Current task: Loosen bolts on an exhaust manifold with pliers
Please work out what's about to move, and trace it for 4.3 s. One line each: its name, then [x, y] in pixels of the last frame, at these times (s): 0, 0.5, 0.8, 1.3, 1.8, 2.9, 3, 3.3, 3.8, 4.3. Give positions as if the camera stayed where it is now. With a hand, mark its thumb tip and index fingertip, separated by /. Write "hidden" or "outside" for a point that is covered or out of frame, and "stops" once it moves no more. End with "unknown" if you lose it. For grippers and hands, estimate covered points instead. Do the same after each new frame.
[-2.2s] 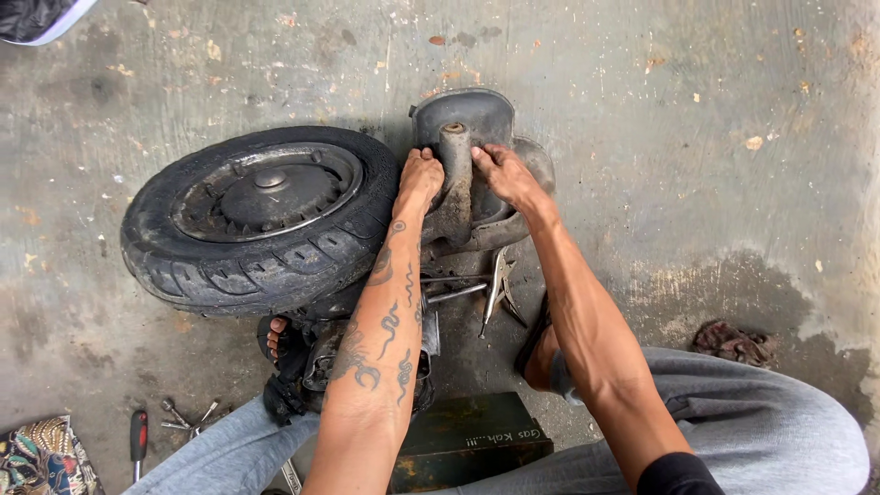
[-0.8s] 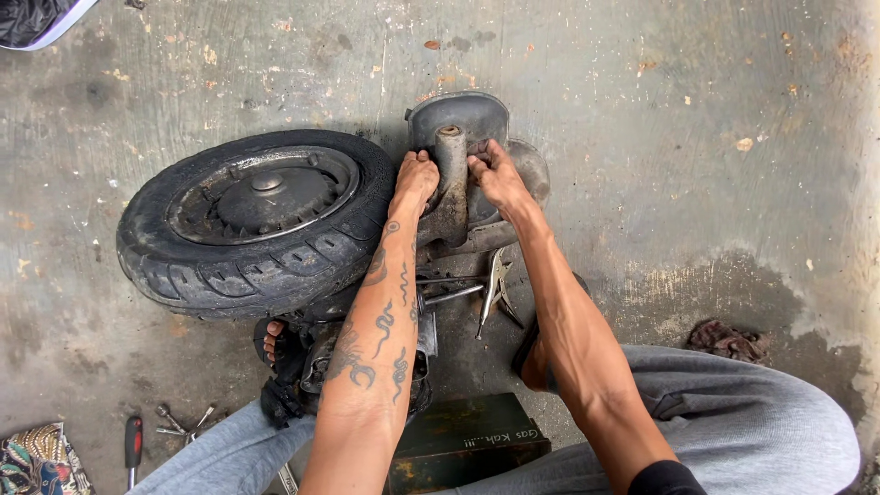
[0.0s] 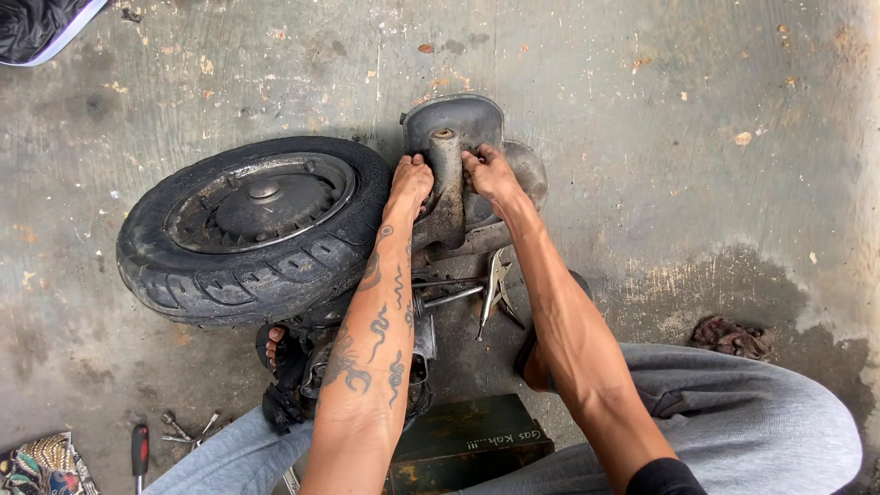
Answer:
left hand: [422, 149]/[424, 158] [422, 146]/[424, 155] [421, 146]/[424, 156] [421, 152]/[424, 162] [424, 137]/[423, 143] [436, 135]/[426, 136] [431, 143]/[417, 150] [412, 147]/[416, 162] [419, 147]/[422, 161] [425, 146]/[425, 156]
right hand: [468, 151]/[468, 160] [467, 150]/[470, 166] [469, 157]/[468, 157] [471, 160]/[465, 164] [482, 159]/[479, 141] [496, 169]/[490, 166] [485, 163]/[477, 174] [448, 142]/[456, 148] [474, 148]/[472, 157] [474, 143]/[473, 157]

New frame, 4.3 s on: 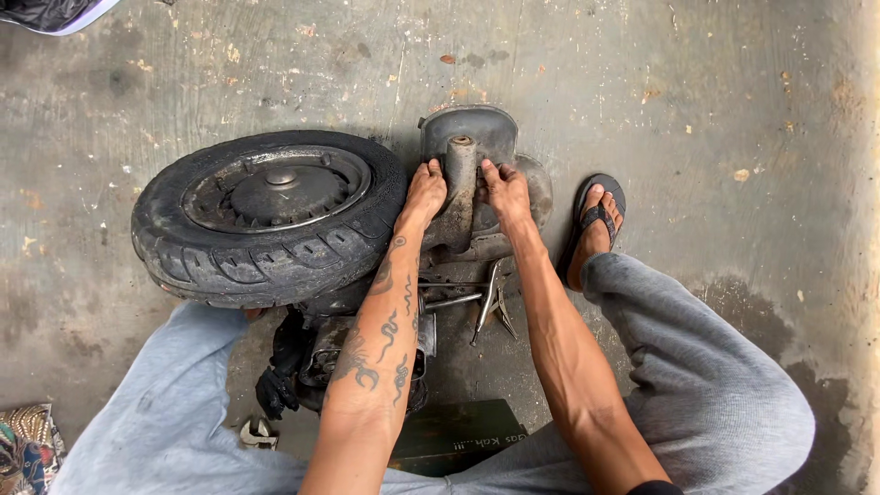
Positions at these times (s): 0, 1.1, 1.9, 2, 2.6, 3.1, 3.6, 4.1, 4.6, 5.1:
right hand: [482, 161]/[479, 175] [478, 167]/[475, 173] [479, 162]/[479, 179] [474, 163]/[476, 179] [477, 168]/[473, 191] [474, 168]/[474, 174] [481, 168]/[481, 173] [480, 175]/[478, 176] [473, 172]/[474, 168] [474, 168]/[469, 165]

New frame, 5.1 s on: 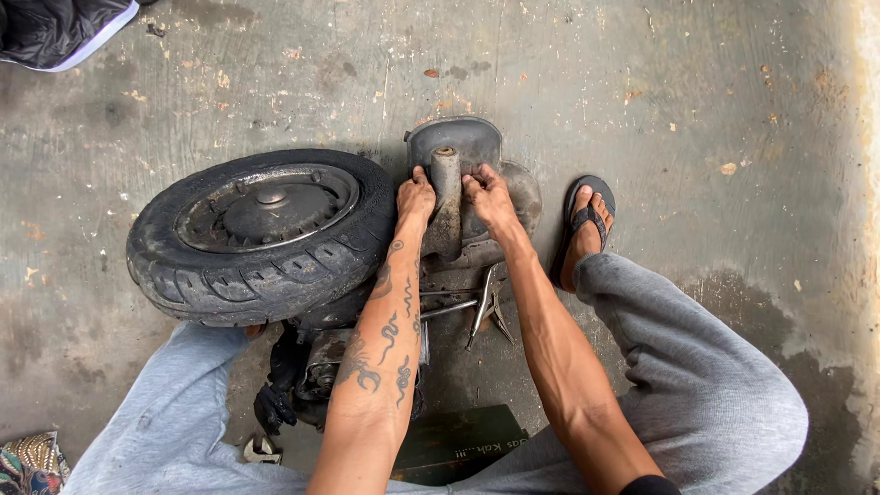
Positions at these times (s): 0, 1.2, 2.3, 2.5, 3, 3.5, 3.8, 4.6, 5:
left hand: [416, 168]/[420, 186] [417, 169]/[424, 188] [421, 177]/[419, 182] [428, 177]/[427, 182] [424, 185]/[419, 180] [417, 187]/[404, 180] [421, 195]/[408, 174] [423, 200]/[422, 170] [431, 194]/[422, 176]
right hand: [464, 174]/[460, 172] [466, 179]/[464, 175] [467, 171]/[468, 171] [472, 170]/[475, 181] [481, 178]/[474, 184] [460, 174]/[464, 184] [459, 176]/[460, 196] [469, 163]/[461, 183] [436, 183]/[466, 182]

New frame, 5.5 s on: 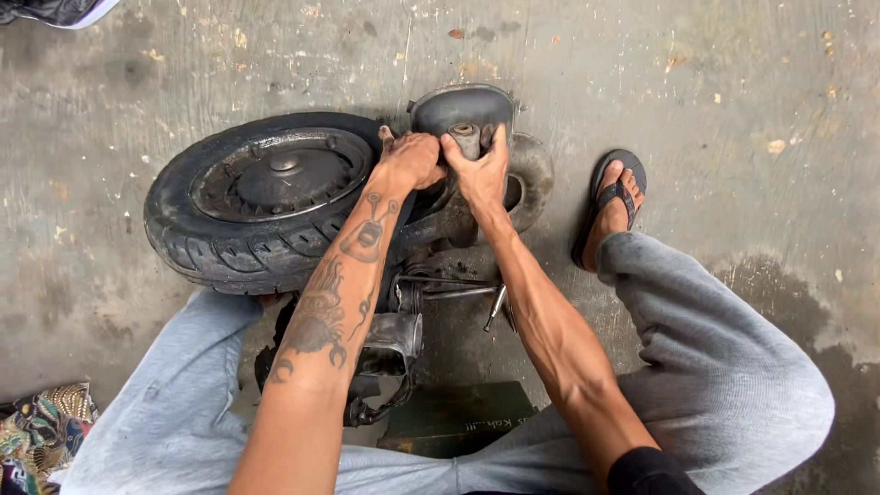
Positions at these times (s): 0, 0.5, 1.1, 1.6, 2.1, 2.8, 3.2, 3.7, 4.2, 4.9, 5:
grey metal exhaust muffler with curved pipe: [483, 162] [483, 163] [486, 162] [488, 161] [488, 160] [481, 155] [485, 157] [483, 160] [490, 161] [485, 151] [484, 138]
left hand: [450, 177]/[434, 151] [442, 171]/[444, 156] [446, 167]/[448, 155] [446, 166]/[448, 155] [448, 168]/[448, 156] [431, 171]/[429, 167] [431, 172]/[430, 164] [420, 168]/[421, 157] [432, 179]/[430, 171] [424, 170]/[420, 165] [424, 168]/[418, 160]
right hand: [439, 137]/[475, 139] [531, 140]/[514, 159] [507, 171]/[498, 170] [474, 228]/[472, 242] [488, 217]/[503, 243] [510, 203]/[513, 219] [533, 200]/[545, 213] [531, 202]/[539, 215] [547, 189]/[559, 199] [542, 170]/[552, 179] [554, 157]/[569, 163]

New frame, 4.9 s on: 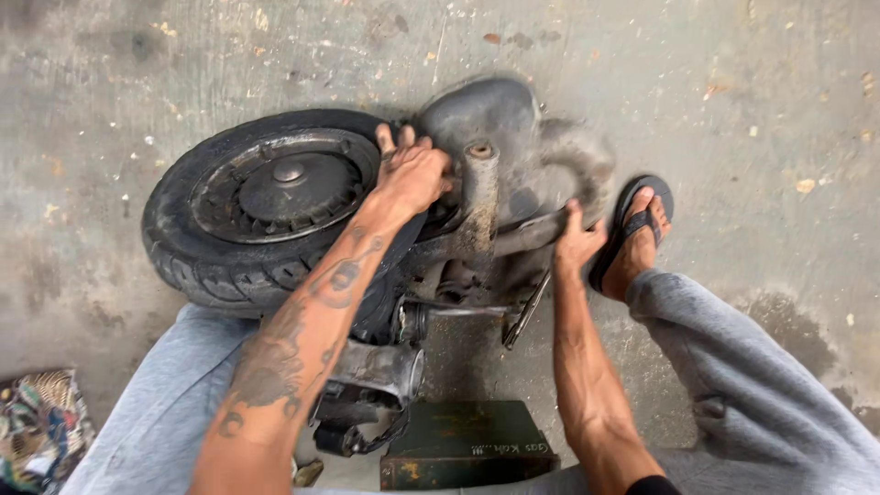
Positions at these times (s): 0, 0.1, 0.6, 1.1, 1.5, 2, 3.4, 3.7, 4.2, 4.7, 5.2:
left hand: [445, 187]/[441, 181] [445, 184]/[439, 175] [444, 182]/[442, 167] [444, 195]/[446, 179] [442, 194]/[445, 184] [432, 197]/[432, 184] [439, 189]/[448, 161] [442, 193]/[436, 154] [429, 187]/[426, 170] [425, 181]/[423, 170] [424, 183]/[415, 168]
right hand: [570, 195]/[578, 205] [586, 185]/[600, 192] [560, 226]/[569, 236] [579, 175]/[587, 186] [566, 210]/[571, 221] [578, 182]/[587, 191] [597, 191]/[610, 198] [584, 206]/[592, 214] [575, 205]/[577, 211] [570, 209]/[571, 219] [575, 186]/[578, 192]

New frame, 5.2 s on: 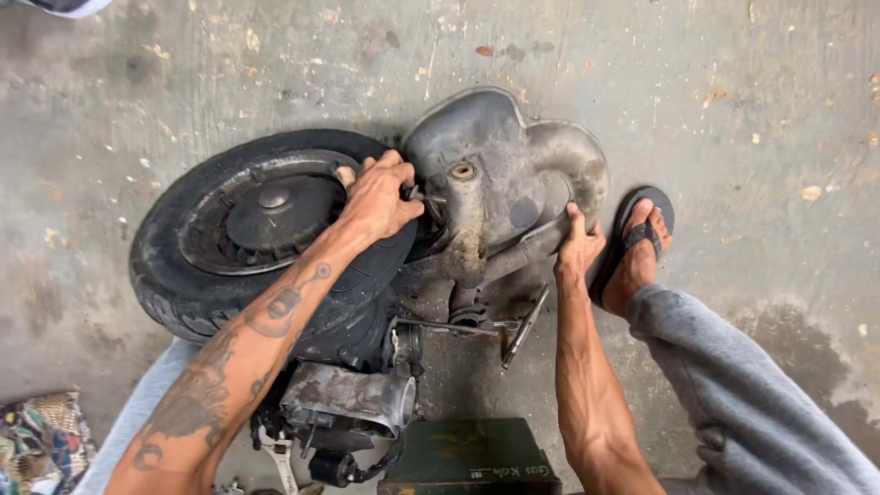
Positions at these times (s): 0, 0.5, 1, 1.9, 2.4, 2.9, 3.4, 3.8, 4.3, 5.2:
grey metal exhaust muffler with curved pipe: [499, 182] [497, 190] [489, 196] [475, 196] [471, 191] [467, 201] [476, 194] [479, 201] stops
left hand: [415, 202]/[406, 187] [422, 199]/[417, 184] [419, 201]/[415, 188] [403, 190]/[399, 170] [405, 198]/[403, 185] [414, 202]/[421, 182] [425, 206]/[430, 201] [427, 209]/[424, 204] [430, 209]/[427, 199] [383, 202]/[389, 192]
right hand: [571, 200]/[574, 206] [554, 226]/[557, 235] [562, 222]/[585, 224] [423, 190]/[435, 186] [424, 189]/[434, 184] [511, 168]/[507, 168] [447, 230]/[484, 210] [448, 232]/[484, 213] [449, 236]/[485, 215] [453, 229]/[481, 209]

